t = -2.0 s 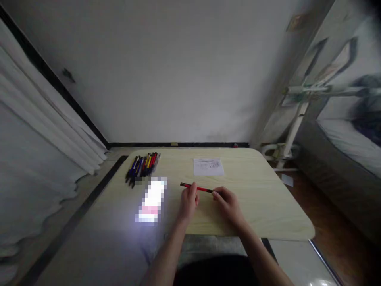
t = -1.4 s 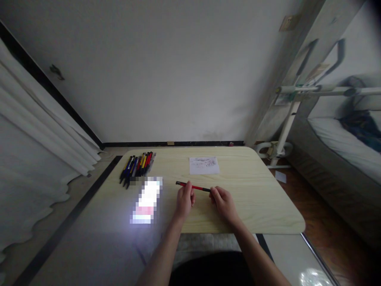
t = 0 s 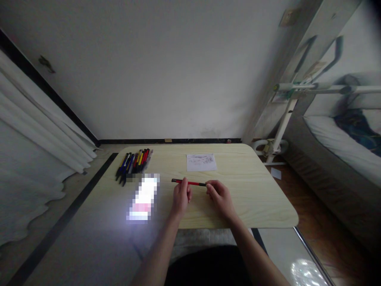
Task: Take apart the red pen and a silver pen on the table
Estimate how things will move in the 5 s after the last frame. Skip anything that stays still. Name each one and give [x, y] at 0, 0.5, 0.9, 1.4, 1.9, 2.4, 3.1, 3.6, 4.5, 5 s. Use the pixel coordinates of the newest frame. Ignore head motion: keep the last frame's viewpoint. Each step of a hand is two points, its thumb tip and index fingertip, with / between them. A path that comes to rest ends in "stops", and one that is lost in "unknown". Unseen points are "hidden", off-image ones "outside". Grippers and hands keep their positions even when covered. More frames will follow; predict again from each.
left hand: [186, 179]/[188, 194] [186, 180]/[188, 195] [185, 180]/[189, 193] [186, 179]/[191, 194] [188, 180]/[193, 194] [190, 182]/[195, 191] [193, 177]/[197, 184] [191, 181]/[193, 185] [198, 187]/[201, 191] [198, 187]/[201, 193]
right hand: [208, 186]/[206, 187] [209, 186]/[207, 193] [209, 186]/[206, 187] [208, 188]/[206, 186] [209, 186]/[208, 195] [208, 187]/[210, 182] [209, 192]/[212, 190] [209, 194]/[210, 183] [212, 186]/[211, 200] [211, 186]/[211, 199]

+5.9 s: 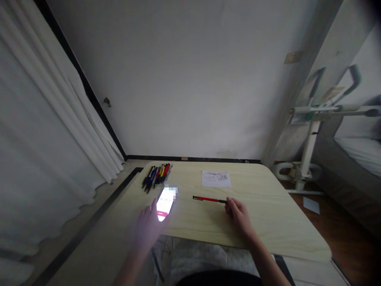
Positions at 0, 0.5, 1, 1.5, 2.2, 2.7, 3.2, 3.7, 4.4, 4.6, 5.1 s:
silver pen: [169, 173] [169, 173] [169, 173] [176, 169] [164, 193] [162, 196] [161, 198] [161, 198] [176, 175] [178, 172] [178, 175]
left hand: [165, 213]/[157, 199] [159, 197]/[151, 187] [167, 176]/[163, 177] [173, 175]/[171, 177] [155, 197]/[157, 197] [153, 199]/[156, 200] [151, 200]/[156, 198] [152, 200]/[158, 198] [173, 180]/[172, 182] [178, 175]/[176, 176] [164, 173]/[161, 175]

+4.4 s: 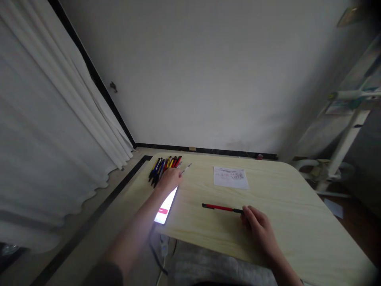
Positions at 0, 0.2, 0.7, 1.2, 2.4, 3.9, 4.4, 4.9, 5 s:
yellow pen: [170, 164] [170, 164] [170, 164] [168, 179] [170, 195] [163, 195] stops
left hand: [180, 176]/[179, 178] [186, 171]/[184, 172] [170, 168]/[168, 169] [165, 181]/[164, 183] [159, 197]/[166, 196] [163, 212]/[154, 196] [156, 194]/[162, 191] stops

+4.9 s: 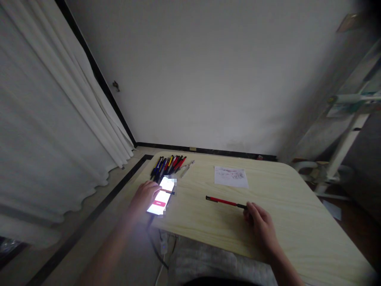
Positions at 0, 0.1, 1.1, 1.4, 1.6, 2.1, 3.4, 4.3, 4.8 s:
red pen with black grip: [227, 203] [227, 202] [227, 200] [227, 195] [224, 195] [225, 196] [223, 196] [221, 193] [223, 196]
left hand: [159, 191]/[163, 190] [159, 190]/[163, 190] [221, 203]/[222, 212] [222, 189]/[226, 199] [222, 189]/[225, 200] [222, 191]/[222, 202] stops
right hand: [248, 205]/[248, 218] [248, 205]/[248, 218] [252, 202]/[248, 216] [251, 197]/[245, 210] [247, 196]/[242, 211] [247, 201]/[241, 214] [244, 202]/[240, 212] [241, 204]/[236, 200] [242, 204]/[239, 212]

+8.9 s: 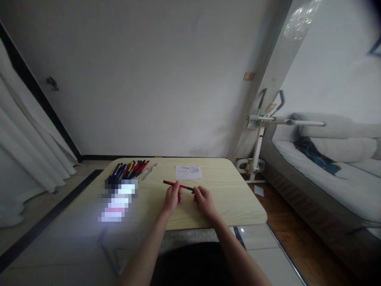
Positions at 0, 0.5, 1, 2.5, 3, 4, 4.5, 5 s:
left hand: [180, 182]/[181, 193] [179, 182]/[181, 193] [177, 182]/[180, 193] [184, 184]/[186, 185] [182, 185]/[185, 186] [186, 187]/[188, 187] stops
right hand: [196, 187]/[193, 195] [195, 188]/[193, 191] [196, 184]/[194, 195] [192, 184]/[192, 181] [189, 185]/[188, 182] [190, 189]/[188, 185] stops

